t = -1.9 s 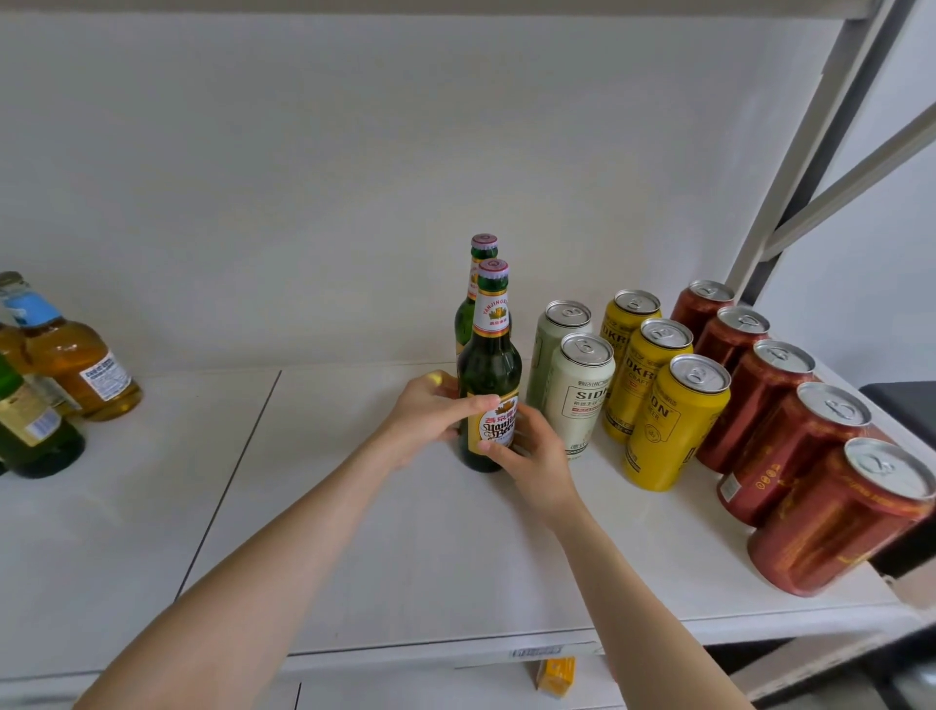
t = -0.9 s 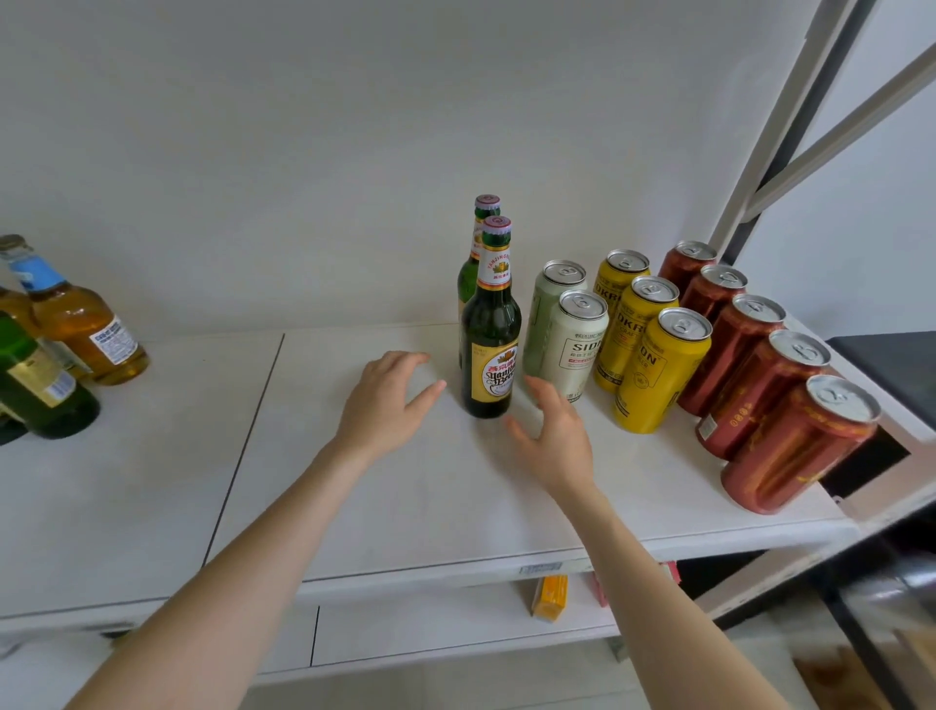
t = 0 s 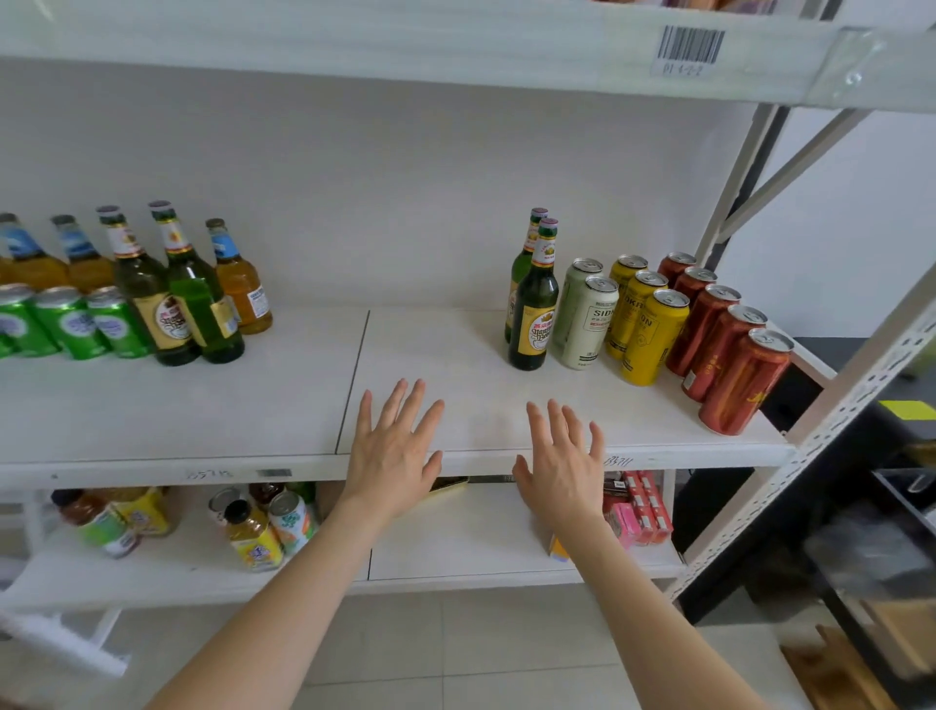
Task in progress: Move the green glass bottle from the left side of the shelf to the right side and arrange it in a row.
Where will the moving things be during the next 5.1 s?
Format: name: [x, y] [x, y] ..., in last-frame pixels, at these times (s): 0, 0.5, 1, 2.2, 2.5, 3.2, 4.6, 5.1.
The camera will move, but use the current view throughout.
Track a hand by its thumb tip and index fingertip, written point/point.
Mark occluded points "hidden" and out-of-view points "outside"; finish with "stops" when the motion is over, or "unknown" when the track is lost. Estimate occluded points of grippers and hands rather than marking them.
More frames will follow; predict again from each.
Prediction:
green glass beer bottle: [200, 297] [200, 297] [200, 297] [191, 297] [189, 295] [194, 316] [390, 373] [507, 342]
green glass beer bottle: [152, 300] [152, 300] [152, 300] [149, 300] [150, 300] [126, 325] [323, 383] [438, 363]
left hand: [438, 453]/[434, 405] [317, 461]/[317, 405] [203, 417]/[204, 369] [161, 302]/[153, 263] [161, 303]/[154, 265] [139, 317]/[132, 295] [338, 366]/[337, 350] [458, 351]/[447, 332]
right hand: [517, 458]/[536, 406] [390, 449]/[415, 393] [282, 420]/[310, 371] [191, 321]/[215, 297] [186, 322]/[212, 296] [201, 345]/[226, 325] [397, 395]/[424, 379] [496, 371]/[508, 351]

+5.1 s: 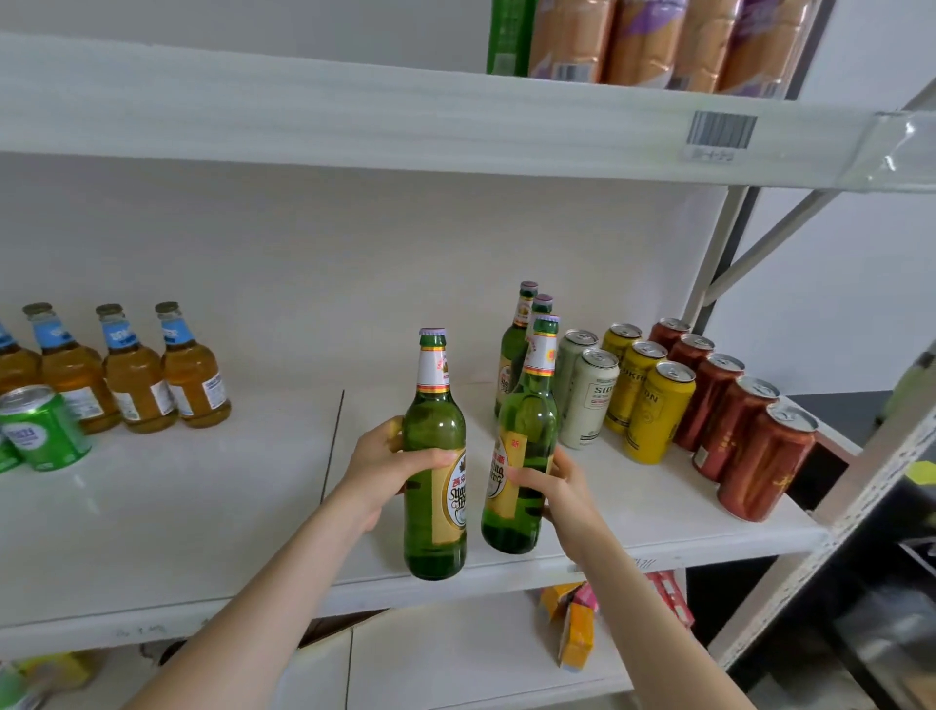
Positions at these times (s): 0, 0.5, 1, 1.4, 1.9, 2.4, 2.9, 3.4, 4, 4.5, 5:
green glass beer bottle: [522, 451] [560, 424] [555, 411] [549, 410] [548, 408] [542, 399] stops
green glass beer bottle: [434, 468] [485, 456] [489, 440] [492, 443] [490, 444] [485, 445] [526, 463] [561, 451] [561, 442] [562, 440] [565, 452]
left hand: [458, 454]/[442, 428] [504, 452]/[484, 420] [509, 455]/[488, 413] [517, 455]/[490, 414] [513, 464]/[486, 418] [498, 460]/[479, 431] [546, 474]/[506, 459] [584, 465]/[545, 451] [580, 454]/[548, 441] [572, 457]/[545, 440] [487, 523]/[476, 468]
right hand: [504, 475]/[512, 445] [538, 456]/[549, 426] [531, 443]/[548, 414] [526, 444]/[543, 413] [538, 458]/[558, 425] [480, 510]/[492, 463] [520, 524]/[530, 478] [556, 509]/[565, 465] [558, 500]/[566, 456] [560, 498]/[574, 455] [575, 539]/[596, 484]

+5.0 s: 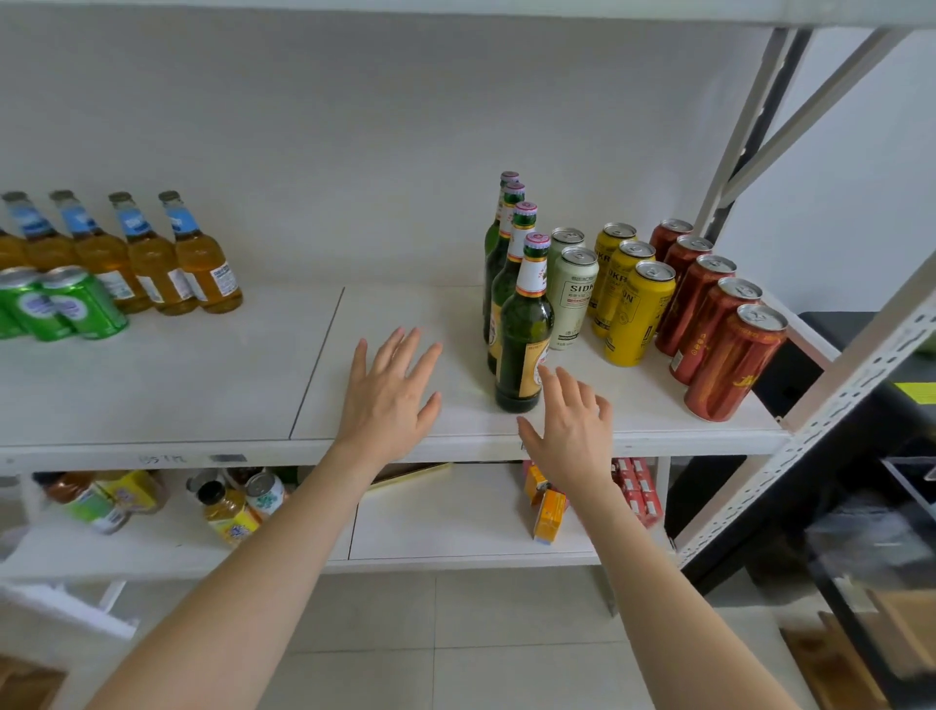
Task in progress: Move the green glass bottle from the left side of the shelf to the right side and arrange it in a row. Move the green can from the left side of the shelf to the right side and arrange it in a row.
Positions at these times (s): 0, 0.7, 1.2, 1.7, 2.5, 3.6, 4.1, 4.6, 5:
green beer can: [86, 303] [86, 303] [86, 303] [86, 303] [86, 303] [51, 321] outside outside [41, 379]
green beer can: [35, 305] [35, 305] [35, 305] [35, 305] [35, 305] outside outside outside outside
left hand: [434, 395]/[430, 349] [260, 468]/[254, 401] [107, 456]/[102, 393] outside [12, 321]/outside outside outside outside outside
right hand: [520, 417]/[547, 371] [348, 469]/[374, 405] [199, 460]/[227, 394] [53, 386]/[81, 330] [61, 317]/[95, 278] [33, 327]/[75, 301] outside/[26, 326] outside/[26, 353] [37, 385]/[97, 359]

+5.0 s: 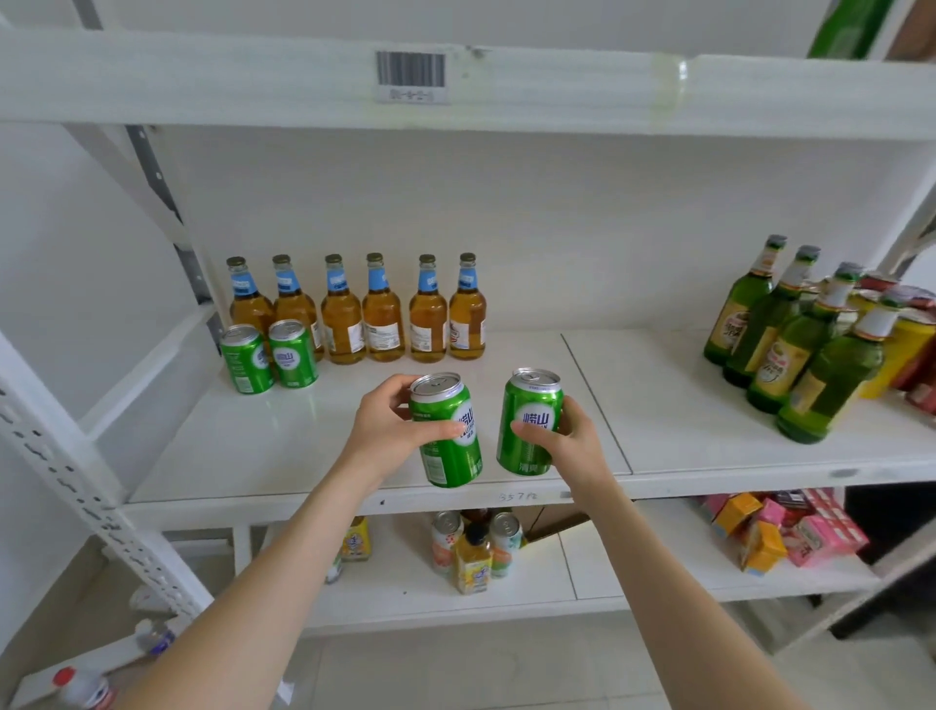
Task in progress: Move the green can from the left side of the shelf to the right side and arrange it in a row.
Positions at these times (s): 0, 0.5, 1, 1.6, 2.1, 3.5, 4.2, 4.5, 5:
green beer can: [529, 422] [680, 421] [749, 389] [727, 360] [689, 340] [677, 330] stops
green beer can: [446, 430] [598, 425] [693, 386] [686, 360] [666, 345] [684, 365] [712, 365] [703, 358] [702, 354]
left hand: [462, 428]/[436, 386] [621, 424]/[585, 381] [716, 388]/[687, 351] [706, 364]/[677, 331] [686, 349]/[657, 322] [691, 361]/[678, 343] [717, 360]/[696, 351] [707, 353]/[686, 345] [706, 349]/[686, 341]
right hand: [513, 427]/[531, 403] [668, 424]/[677, 400] [738, 394]/[751, 375] [718, 364]/[726, 345] [679, 343]/[691, 326] [683, 394]/[686, 362] [704, 391]/[714, 361] [692, 381]/[704, 354] [691, 378]/[703, 351]

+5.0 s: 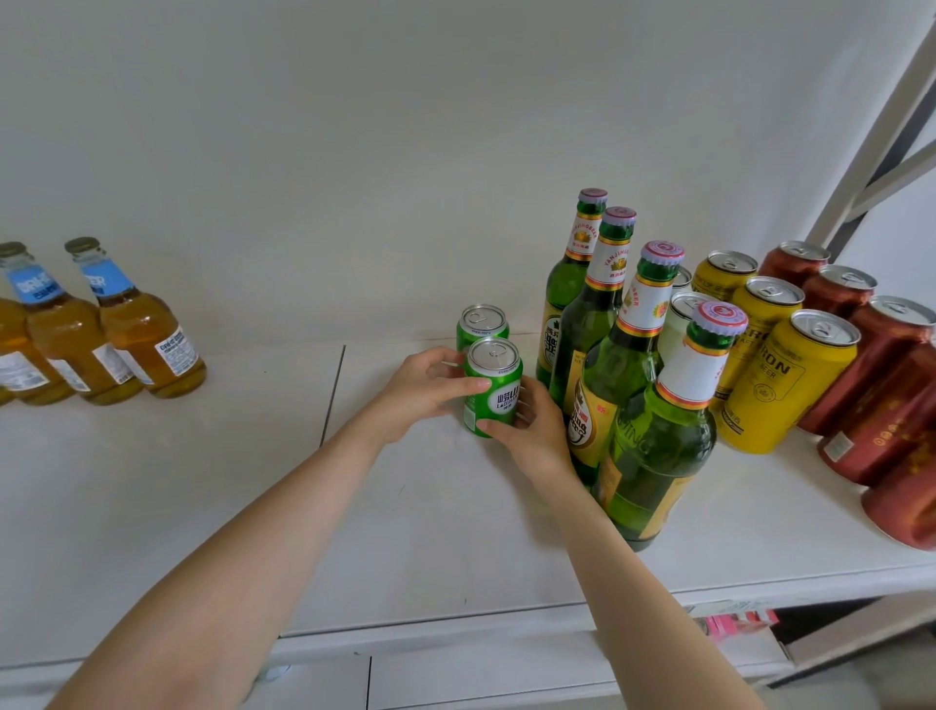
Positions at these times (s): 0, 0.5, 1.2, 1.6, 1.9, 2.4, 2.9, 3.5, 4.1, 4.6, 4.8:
left hand: [486, 384]/[474, 365] [409, 410]/[402, 386] [278, 613]/[268, 528] outside/[29, 610] outside outside outside outside outside outside outside
right hand: [479, 424]/[505, 379] [491, 456]/[526, 400] [410, 599]/[426, 499] [223, 705]/[251, 580] [3, 703]/[27, 580] outside outside outside outside outside outside

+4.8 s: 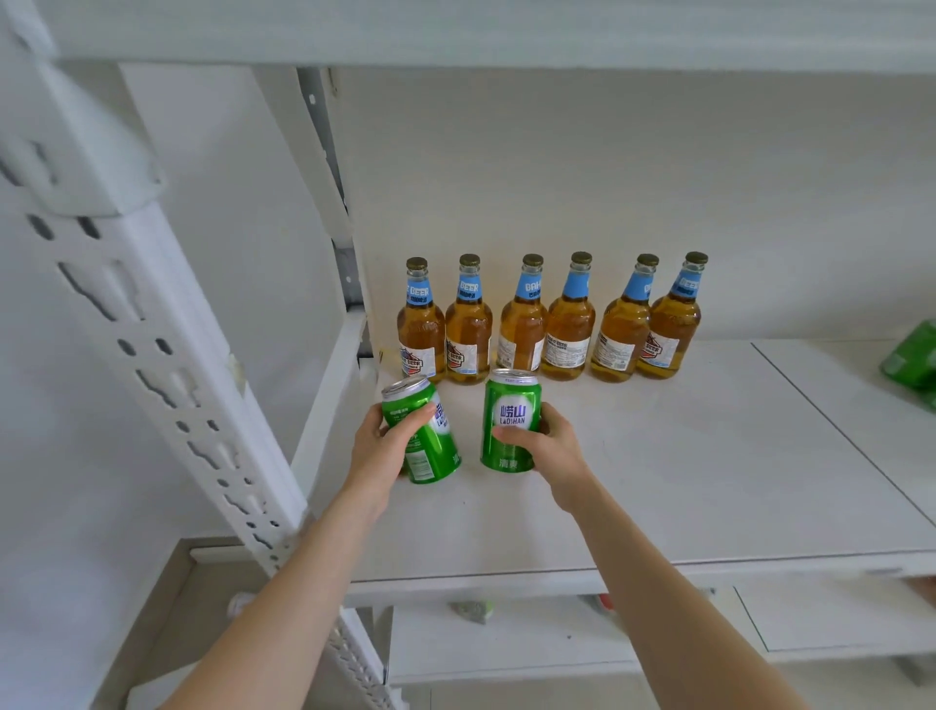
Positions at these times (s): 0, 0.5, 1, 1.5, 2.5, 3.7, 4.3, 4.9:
green beer can: [512, 420] [562, 478] [727, 515] outside outside outside outside outside
green beer can: [421, 429] [439, 472] [600, 505] [838, 521] outside outside outside outside
left hand: [431, 404]/[410, 397] [455, 447]/[434, 433] [632, 478]/[591, 459] [893, 494]/[829, 471] outside outside outside outside
right hand: [492, 431]/[510, 407] [538, 490]/[558, 463] [695, 525]/[707, 490] [933, 547]/[930, 513] outside outside outside outside

